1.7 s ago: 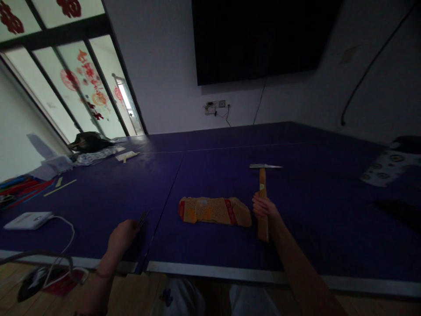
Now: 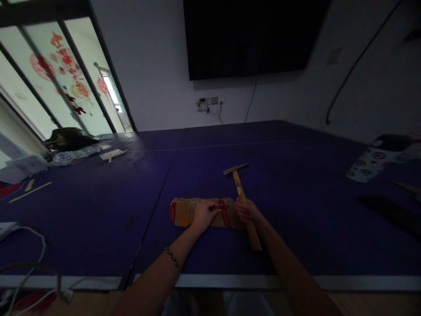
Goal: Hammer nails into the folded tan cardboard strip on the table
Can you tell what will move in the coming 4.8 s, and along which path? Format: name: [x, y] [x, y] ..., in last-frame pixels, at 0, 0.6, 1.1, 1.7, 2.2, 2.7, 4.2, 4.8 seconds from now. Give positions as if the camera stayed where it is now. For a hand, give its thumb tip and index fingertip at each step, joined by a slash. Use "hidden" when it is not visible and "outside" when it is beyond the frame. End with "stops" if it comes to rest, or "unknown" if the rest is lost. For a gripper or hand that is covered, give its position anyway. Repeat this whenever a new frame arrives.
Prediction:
hammer with wooden handle: [241, 192] [241, 192] [241, 191] [234, 219] [234, 216] [233, 218] [255, 187] [251, 190]
left hand: [221, 210]/[220, 208] [220, 210]/[219, 211] [220, 211]/[218, 212] [221, 211]/[219, 211] [222, 212]/[221, 211] [223, 212]/[221, 211] [223, 212]/[219, 202] [126, 224]/[126, 224]
right hand: [235, 203]/[238, 203] [236, 203]/[239, 203] [236, 202]/[240, 203] [236, 251]/[240, 252] [237, 253]/[238, 255] [235, 253]/[236, 255] [249, 194]/[248, 199] [244, 195]/[245, 200]

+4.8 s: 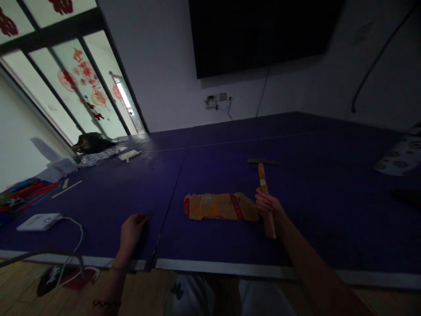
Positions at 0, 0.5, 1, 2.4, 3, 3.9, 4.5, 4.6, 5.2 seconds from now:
hammer with wooden handle: [264, 185] [265, 185] [264, 185] [259, 186] [259, 187] [258, 187] [258, 187] [258, 187] [255, 199]
left hand: [146, 217]/[145, 217] [144, 218]/[145, 221] [147, 217]/[142, 222] [227, 203]/[226, 203] [227, 204]/[226, 203] [227, 204]/[226, 204] stops
right hand: [256, 190]/[257, 195] [257, 191]/[262, 196] [255, 192]/[260, 195] [253, 195]/[254, 197] [254, 196]/[253, 198] [251, 195]/[254, 199] [249, 195]/[253, 198] [249, 195]/[253, 198] [248, 209]/[253, 209]

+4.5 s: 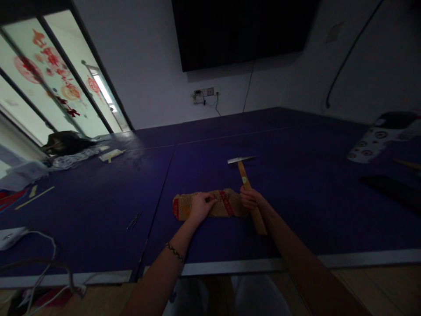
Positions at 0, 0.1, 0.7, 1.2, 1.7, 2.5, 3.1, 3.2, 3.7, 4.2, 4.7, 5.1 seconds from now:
hammer with wooden handle: [246, 182] [246, 182] [244, 194] [233, 211] [232, 208] [255, 179] [252, 179] [252, 180] [250, 181] stops
left hand: [216, 201]/[215, 201] [215, 201]/[215, 202] [217, 202]/[216, 203] [218, 202]/[217, 203] [219, 202]/[217, 203] [219, 202]/[217, 203] [167, 204]/[169, 201] [141, 213]/[144, 211] [129, 223]/[133, 225] [130, 222]/[135, 218] [155, 243]/[160, 226] [155, 225]/[157, 210]
right hand: [238, 190]/[242, 193] [238, 190]/[242, 193] [237, 204]/[243, 204] [233, 234]/[237, 238] [233, 239]/[234, 241] [250, 184]/[250, 189] [246, 185]/[248, 191] [246, 186]/[249, 192] [244, 186]/[247, 193] [242, 188]/[248, 194] [243, 191]/[249, 196] [243, 191]/[253, 199]

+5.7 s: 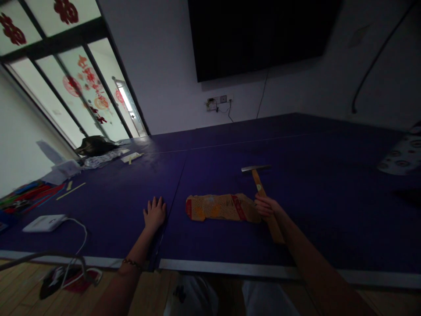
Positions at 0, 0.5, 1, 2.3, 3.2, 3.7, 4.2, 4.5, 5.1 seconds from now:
hammer with wooden handle: [261, 190] [260, 190] [260, 190] [261, 191] [261, 192] [261, 193] [260, 191] [258, 193] [238, 216]
small metal nail: hidden hidden hidden [222, 200] [225, 204] [226, 206] stops
left hand: [165, 205]/[161, 198] [164, 205]/[162, 204] [155, 197]/[156, 199] [221, 199]/[223, 201] [223, 207]/[226, 204] [225, 208]/[226, 208] stops
right hand: [254, 197]/[268, 207] [255, 197]/[267, 206] [255, 197]/[268, 206] [253, 198]/[267, 208] [251, 197]/[265, 207] [252, 197]/[263, 206] [251, 197]/[262, 204] [251, 204]/[256, 207] [245, 243]/[248, 247]

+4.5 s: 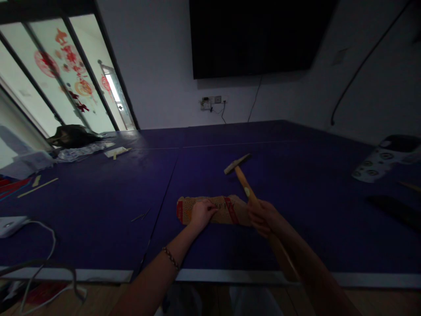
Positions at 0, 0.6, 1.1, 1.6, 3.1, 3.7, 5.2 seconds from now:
hammer with wooden handle: [251, 196] [231, 220] [232, 216] [243, 204] [257, 191] stops
small metal nail: hidden hidden hidden hidden hidden [177, 194] [212, 207]
left hand: [217, 210]/[217, 211] [218, 210]/[217, 209] [218, 210]/[218, 210] [219, 210]/[219, 210] [147, 214]/[147, 214] [176, 191]/[177, 191] [210, 210]/[212, 210]
right hand: [245, 207]/[249, 210] [237, 248]/[241, 252] [236, 250]/[237, 253] [238, 228]/[241, 230] [251, 197]/[259, 206] stops

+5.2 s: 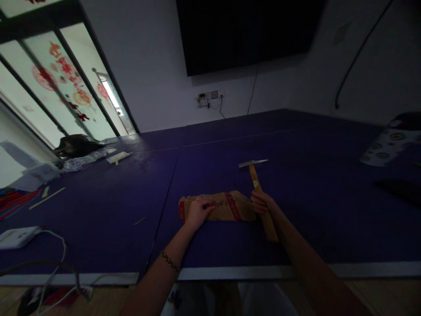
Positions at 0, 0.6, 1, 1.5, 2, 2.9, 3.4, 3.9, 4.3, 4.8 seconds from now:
hammer with wooden handle: [257, 186] [239, 213] [231, 217] [231, 218] [243, 198] [258, 184] stops
small metal nail: [140, 220] [140, 220] [140, 220] [140, 220] [140, 220] hidden hidden hidden [194, 200] [210, 204]
left hand: [213, 207]/[215, 207] [215, 208]/[214, 208] [216, 208]/[215, 208] [216, 208]/[215, 208] [215, 208]/[215, 209] [156, 214]/[162, 207] [140, 221]/[148, 219] unknown
right hand: [250, 192]/[261, 202] [239, 236]/[244, 237] [237, 240]/[238, 242] [237, 247]/[237, 249] [237, 219]/[241, 222] [250, 188]/[262, 199] [249, 187]/[262, 198] [252, 188]/[264, 198] [251, 190]/[264, 199] [251, 193]/[263, 200]

